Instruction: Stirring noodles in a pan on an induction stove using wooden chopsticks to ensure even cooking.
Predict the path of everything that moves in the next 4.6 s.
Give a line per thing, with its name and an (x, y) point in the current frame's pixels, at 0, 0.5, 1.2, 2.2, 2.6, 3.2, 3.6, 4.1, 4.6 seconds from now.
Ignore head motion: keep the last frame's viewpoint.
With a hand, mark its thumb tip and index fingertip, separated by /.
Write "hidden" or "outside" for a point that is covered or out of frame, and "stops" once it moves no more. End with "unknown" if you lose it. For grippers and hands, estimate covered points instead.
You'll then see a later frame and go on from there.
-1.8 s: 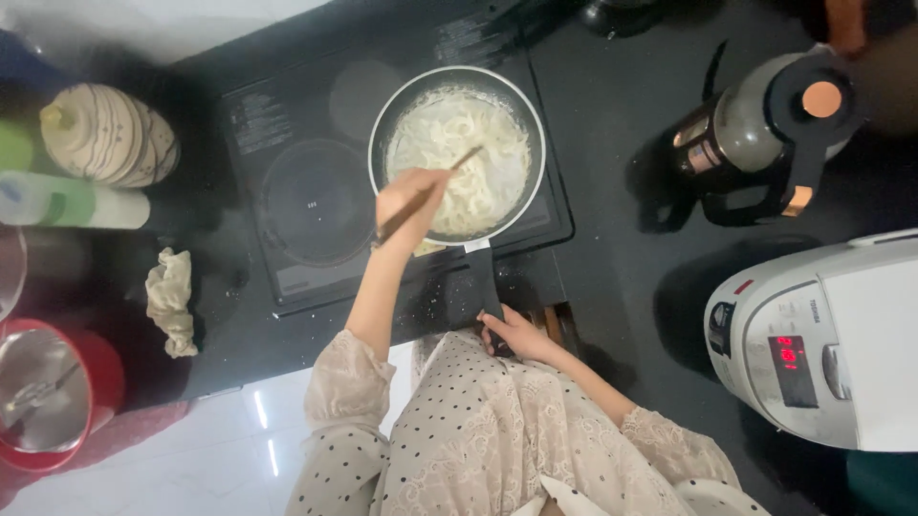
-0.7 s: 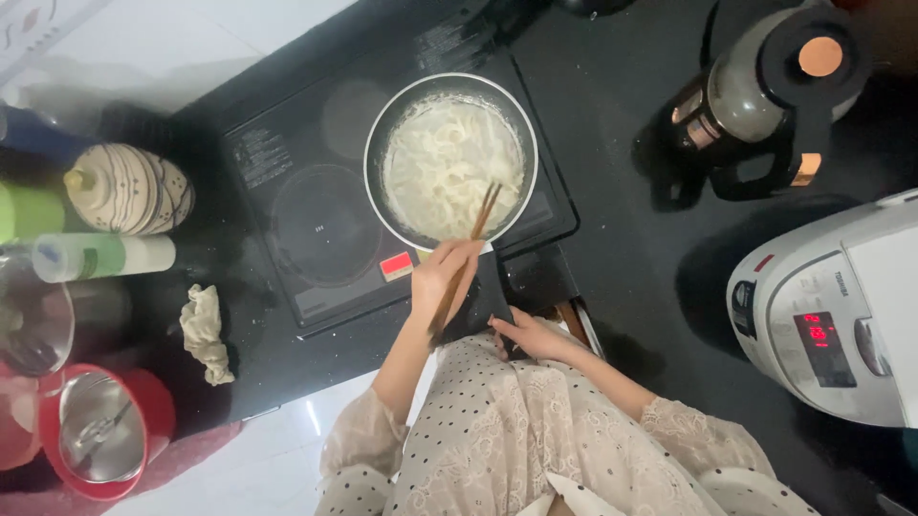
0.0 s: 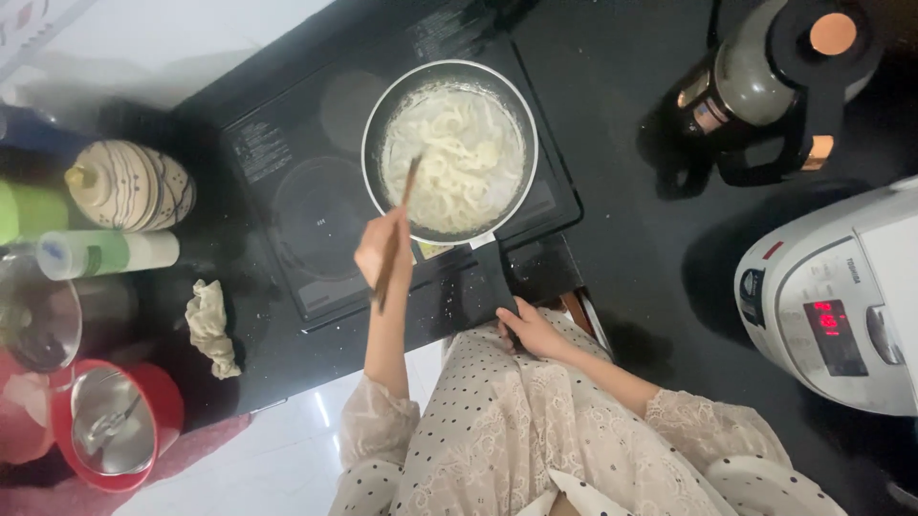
pair of wooden chopsticks: (397, 229) (465, 270) (460, 227) (408, 181) (452, 248) (438, 238) (401, 293) (362, 169) (342, 224)
left hand: (403, 217)/(408, 212) (468, 268)/(477, 252) (471, 225)/(476, 222) (421, 170)/(426, 163) (462, 247)/(465, 244) (446, 229)/(447, 226) (419, 280)/(430, 276) (378, 156)/(384, 154) (358, 204)/(361, 205)

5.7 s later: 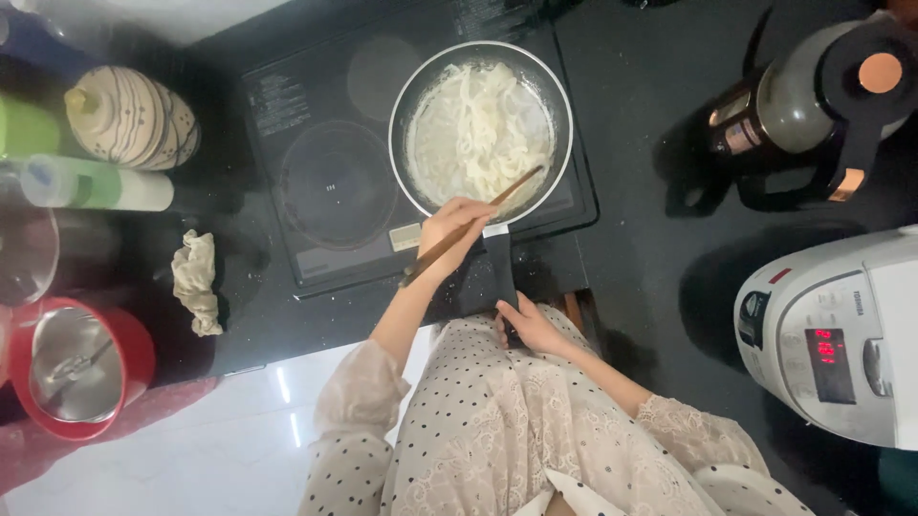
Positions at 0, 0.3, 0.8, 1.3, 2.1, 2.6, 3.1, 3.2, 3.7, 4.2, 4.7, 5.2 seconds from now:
pair of wooden chopsticks: (472, 225) (440, 178) (420, 235) (487, 243) (519, 223) (475, 226) (368, 146) (376, 126) (439, 175) (435, 256) (438, 157) (417, 240)
pale white noodles: (483, 132) (478, 142) (476, 141) (464, 142) (464, 142) (464, 142) (474, 132) (476, 129) (481, 141) (485, 137) (472, 124) (477, 134)
left hand: (489, 214)/(496, 210) (445, 169)/(447, 166) (438, 220)/(438, 223) (525, 316)/(529, 304) (563, 360)/(565, 349) (499, 235)/(498, 222) (376, 124)/(379, 115) (380, 103)/(382, 93) (452, 167)/(458, 163) (466, 246)/(478, 240) (448, 153)/(454, 145) (437, 230)/(446, 223)
right hand: (498, 301)/(494, 312) (498, 299)/(495, 315) (493, 308)/(518, 267) (492, 245)/(474, 253) (570, 230)/(559, 222) (471, 282)/(477, 247) (499, 299)/(497, 302) (492, 303)/(493, 313) (490, 303)/(497, 321) (489, 302)/(492, 310) stops

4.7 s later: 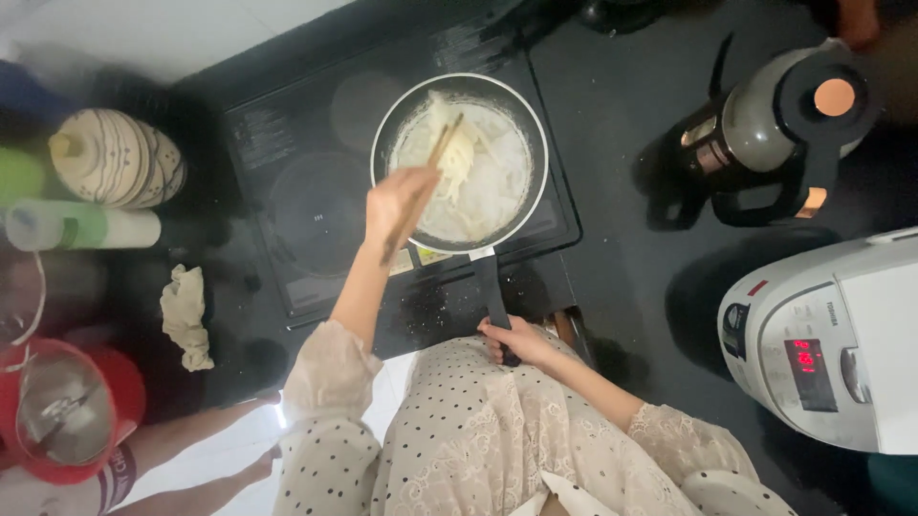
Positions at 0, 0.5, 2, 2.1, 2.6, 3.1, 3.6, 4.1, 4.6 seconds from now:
pair of wooden chopsticks: (423, 189) (406, 274) (410, 300) (416, 286) (375, 255) (350, 261) (371, 208) (436, 186) (428, 267)
pale white noodles: (455, 158) (459, 171) (462, 175) (460, 175) (451, 178) (454, 183) (459, 180) (465, 188) (457, 184)
left hand: (432, 185)/(438, 177) (424, 263)/(433, 256) (422, 281)/(434, 273) (432, 265)/(441, 259) (377, 244)/(384, 239) (356, 234)/(361, 227) (378, 187)/(378, 182) (453, 170)/(455, 169) (463, 259)/(472, 256)

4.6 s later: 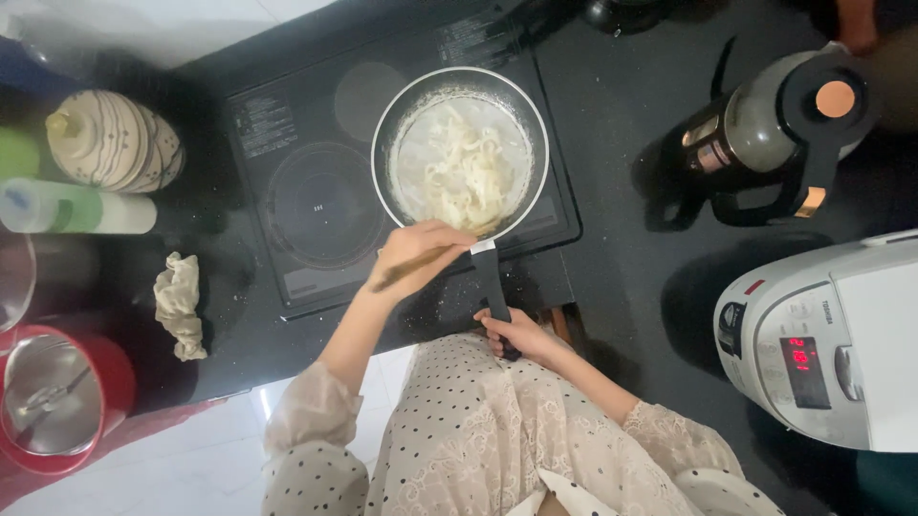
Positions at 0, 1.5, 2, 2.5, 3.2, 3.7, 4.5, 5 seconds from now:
pair of wooden chopsticks: (433, 255) (409, 196) (477, 237) (424, 274) (387, 263) (422, 189) (471, 253) (372, 165)
left hand: (468, 248)/(478, 245) (424, 182)/(435, 176) (484, 229)/(488, 222) (451, 259)/(460, 254) (415, 251)/(424, 249) (430, 181)/(440, 173) (483, 241)/(494, 234) (392, 142)/(397, 129)

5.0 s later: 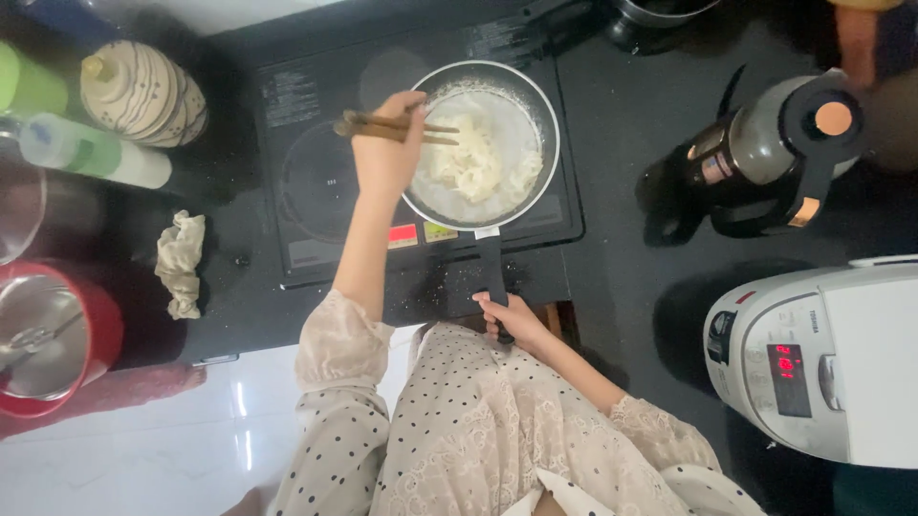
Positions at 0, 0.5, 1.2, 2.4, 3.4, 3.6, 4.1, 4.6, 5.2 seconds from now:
pair of wooden chopsticks: (396, 129) (461, 207) (386, 204) (403, 205) (381, 194) (404, 212) (392, 214) (469, 205) (447, 179)
left hand: (417, 109)/(424, 98) (470, 187)/(473, 182) (395, 186)/(405, 178) (420, 187)/(429, 178) (400, 178)/(405, 170) (422, 196)/(424, 188) (424, 199)/(418, 199) (487, 199)/(492, 195) (472, 171)/(481, 162)

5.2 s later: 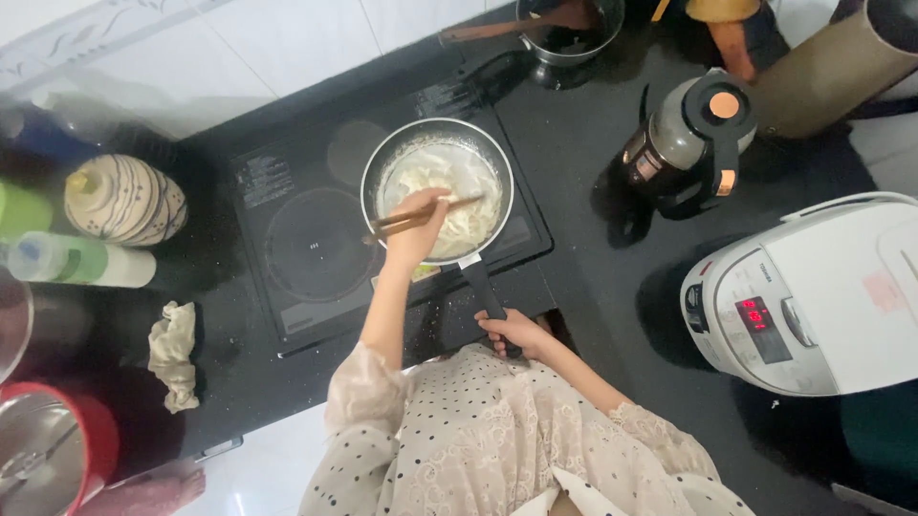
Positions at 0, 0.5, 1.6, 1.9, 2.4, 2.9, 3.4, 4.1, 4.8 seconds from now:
pair of wooden chopsticks: (423, 215) (404, 221) (407, 195) (389, 174) (387, 169) (388, 170) (399, 181) (361, 210) (369, 212)
left hand: (444, 204)/(450, 194) (421, 201)/(423, 194) (419, 179)/(423, 175) (399, 158)/(405, 153) (408, 157)/(409, 156) (411, 157)/(413, 152) (422, 167)/(423, 164) (387, 194)/(391, 185) (388, 198)/(391, 194)

